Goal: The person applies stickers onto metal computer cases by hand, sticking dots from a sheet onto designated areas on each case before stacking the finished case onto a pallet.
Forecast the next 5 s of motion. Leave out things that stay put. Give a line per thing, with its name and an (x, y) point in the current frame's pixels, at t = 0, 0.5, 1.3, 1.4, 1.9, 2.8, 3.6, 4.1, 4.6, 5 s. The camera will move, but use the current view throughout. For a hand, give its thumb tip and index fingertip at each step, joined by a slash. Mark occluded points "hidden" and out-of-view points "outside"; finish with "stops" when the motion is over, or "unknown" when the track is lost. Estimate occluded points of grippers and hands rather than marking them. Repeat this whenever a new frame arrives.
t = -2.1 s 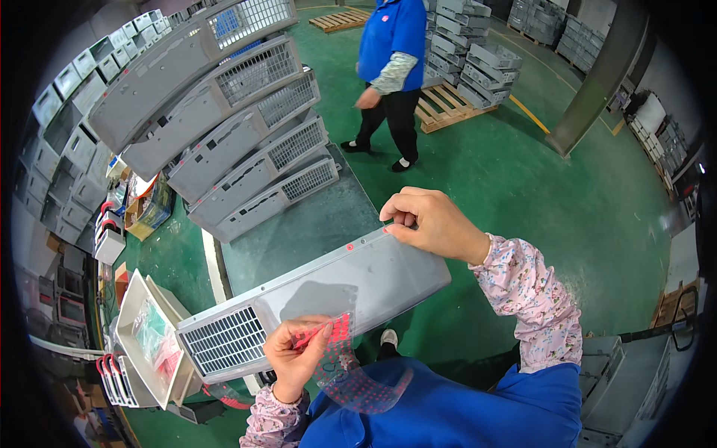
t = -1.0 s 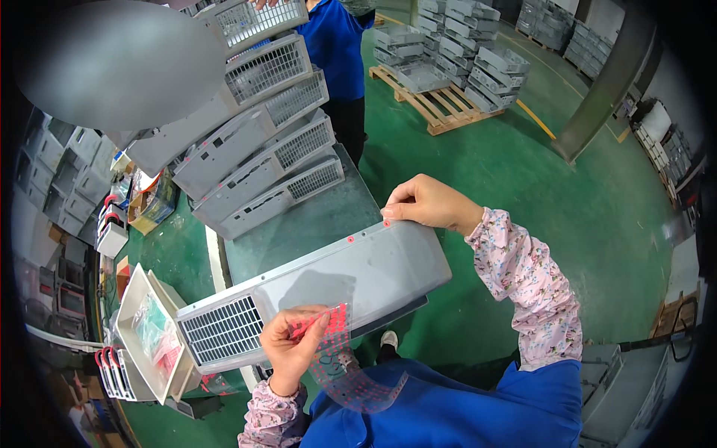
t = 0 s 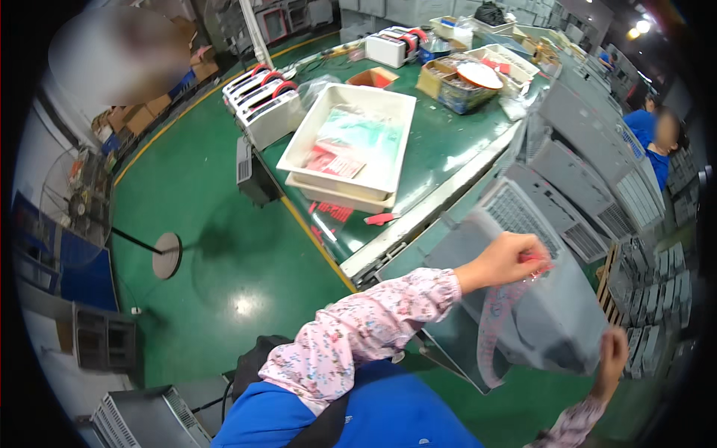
grey metal computer case: (527, 293) (518, 286) (518, 286) (518, 286) (518, 286) (518, 286) (510, 291) (536, 334) (548, 336) (552, 337)
clear sheet of red dot stickers: (495, 314) (286, 279) (257, 275) (267, 267) (273, 258) (380, 299) (407, 262) (387, 295) (426, 364) (417, 382)
left hand: (544, 262)/(539, 259) (297, 265)/(301, 259) (258, 260)/(258, 258) (259, 259)/(259, 258) (265, 257)/(265, 256) (386, 262)/(385, 260) (403, 215)/(403, 217) (391, 288)/(396, 284) (474, 350)/(479, 342) (461, 371)/(464, 363)
right hand: (606, 337)/(602, 337) (345, 243)/(355, 240) (351, 224)/(356, 219) (352, 224)/(356, 219) (351, 224)/(354, 221) (541, 396)/(542, 392) (606, 345)/(589, 348) (628, 295)/(608, 314) (627, 329)/(627, 327) (495, 365)/(495, 358)

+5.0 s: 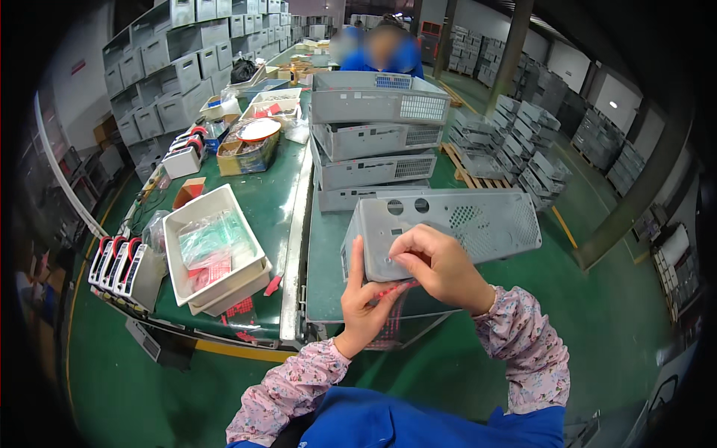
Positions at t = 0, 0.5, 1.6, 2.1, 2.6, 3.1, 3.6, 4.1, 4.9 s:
grey metal computer case: (439, 227) (442, 229) (441, 232) (440, 236) (441, 238) (443, 236) (442, 241) (442, 247) (419, 243)
clear sheet of red dot stickers: (389, 319) (387, 332) (389, 333) (389, 338) (389, 342) (390, 332) (390, 322) (391, 335) hidden
red dot sticker: (391, 260) (392, 269) (390, 272) (390, 276) (390, 279) (391, 275) (390, 276) (388, 276) (362, 262)
left hand: (401, 287)/(396, 281) (403, 295)/(396, 292) (402, 296)/(396, 293) (403, 300)/(396, 297) (404, 303)/(396, 302) (403, 302)/(396, 298) (393, 300)/(390, 297) (390, 305)/(385, 302) (383, 283)/(382, 284)
right hand: (402, 255)/(398, 252) (404, 267)/(401, 265) (402, 266)/(399, 264) (403, 271)/(400, 268) (401, 278)/(398, 272) (409, 273)/(403, 265) (400, 294)/(395, 266) (400, 293)/(400, 269) (463, 267)/(466, 251)

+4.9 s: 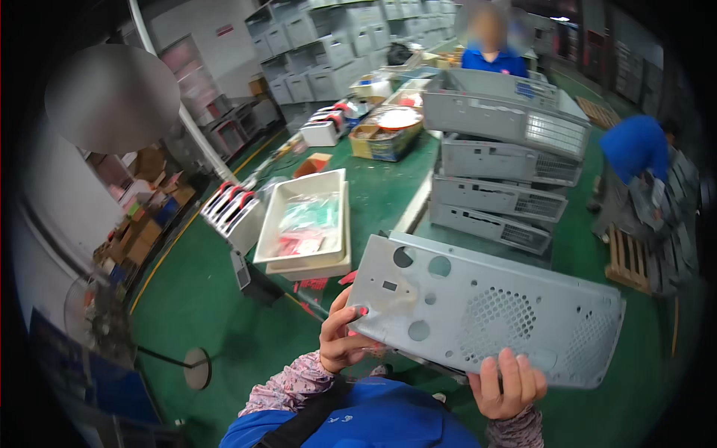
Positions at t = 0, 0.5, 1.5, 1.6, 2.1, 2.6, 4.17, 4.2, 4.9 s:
grey metal computer case: (482, 308) (476, 312) (440, 287) (432, 287) (447, 299) (546, 279) (517, 76) stops
clear sheet of red dot stickers: hidden hidden (360, 350) (356, 362) (369, 351) (347, 340) (351, 302) (351, 303) hidden
left hand: (383, 339)/(378, 340) (382, 342)/(370, 335) (323, 308)/(332, 302) (324, 311)/(333, 308) (344, 307)/(339, 307) (343, 323)/(343, 320) (342, 300)/(343, 296) (341, 301)/(342, 297) (375, 366)/(376, 365)
right hand: (476, 374)/(487, 360) (479, 372)/(488, 361) (573, 282)/(559, 277) (559, 278)/(542, 285) (577, 269)/(575, 302) (639, 123)/(669, 187) (452, 75)/(455, 68) (429, 100)/(429, 90) (180, 303)/(196, 299)

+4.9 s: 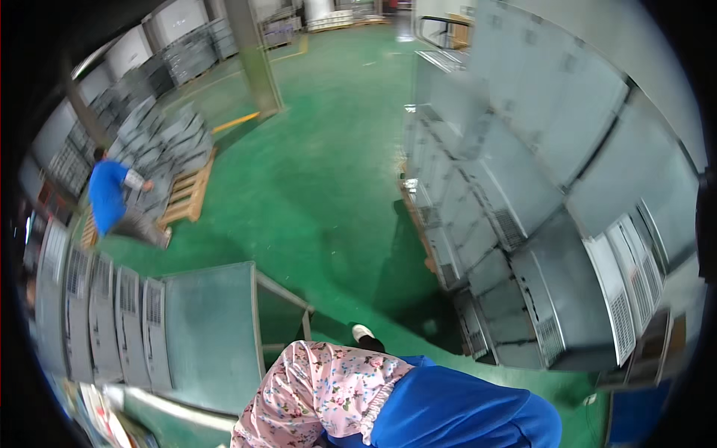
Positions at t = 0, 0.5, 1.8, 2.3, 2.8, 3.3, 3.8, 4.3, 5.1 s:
clear sheet of red dot stickers: hidden hidden (366, 375) (349, 433) (301, 426) (252, 411) (206, 392) (186, 411) (173, 409)
grey metal computer case: hidden (664, 155) (631, 282) (374, 296) (227, 336) (225, 339) (206, 338) (189, 323) (189, 323)
left hand: (281, 383)/(281, 383) (355, 307)/(353, 307) (347, 373)/(346, 371) (347, 401)/(342, 397) (268, 341)/(254, 331) (245, 320)/(236, 320) (182, 402)/(177, 403) (162, 399)/(161, 399) (159, 403)/(163, 409)
right hand: outside (686, 211)/(682, 191) unknown

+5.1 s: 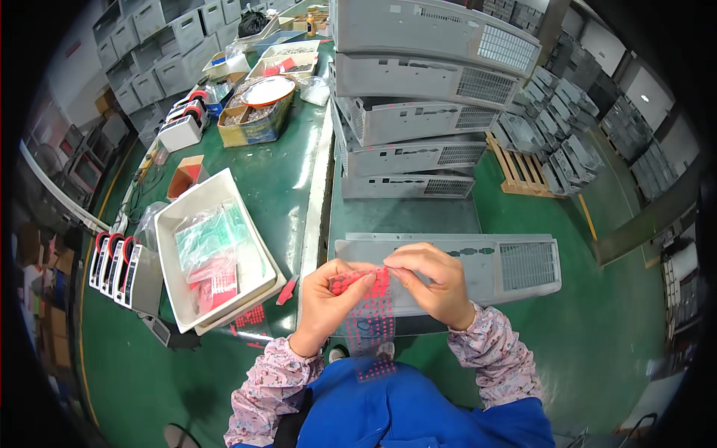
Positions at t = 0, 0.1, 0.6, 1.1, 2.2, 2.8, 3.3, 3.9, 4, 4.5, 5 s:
clear sheet of red dot stickers: (370, 316) (371, 314) (374, 311) (372, 312) (380, 352) (382, 349) (383, 348) (384, 351) (385, 352) (385, 354) (384, 346)
red dot sticker: hidden hidden hidden hidden (417, 279) (417, 278) (418, 277) (419, 279) (418, 280) (419, 282) (415, 249)
left hand: (370, 280)/(362, 285) (371, 276)/(362, 284) (377, 273)/(362, 283) (375, 278)/(362, 288) (382, 335)/(369, 345) (381, 336)/(369, 345) (382, 336)/(371, 345) (382, 337)/(372, 345) (382, 337)/(372, 345) (382, 338)/(373, 345) (380, 330)/(372, 337)
right hand: (395, 272)/(392, 260) (399, 270)/(393, 260) (400, 267)/(399, 259) (400, 277)/(396, 267) (427, 277)/(427, 276) (424, 278)/(425, 275) (424, 277)/(425, 274) (423, 278)/(425, 276) (423, 279)/(425, 277) (423, 282)/(426, 279) (423, 270)/(423, 266)

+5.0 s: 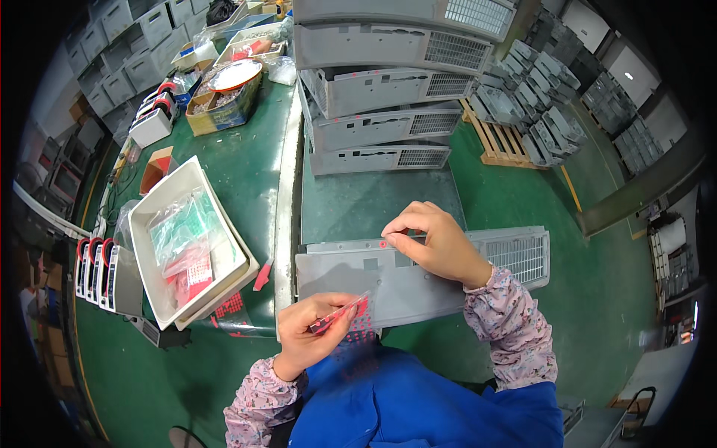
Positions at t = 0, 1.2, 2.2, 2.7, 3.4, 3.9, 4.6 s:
clear sheet of red dot stickers: (355, 328) (355, 317) (358, 317) (359, 319) (347, 309) (340, 318) (347, 322)
left hand: (349, 310)/(342, 318) (348, 298)/(340, 306) (348, 299)/(341, 309) (347, 299)/(339, 308) (339, 265)/(335, 258) (337, 274)/(339, 264) (341, 276)/(341, 275)
right hand: (392, 242)/(393, 237) (386, 232)/(389, 233) (387, 234)/(386, 236) (386, 234)/(385, 235) (366, 257)/(354, 242) (364, 266)/(357, 254) (364, 270)/(356, 262)

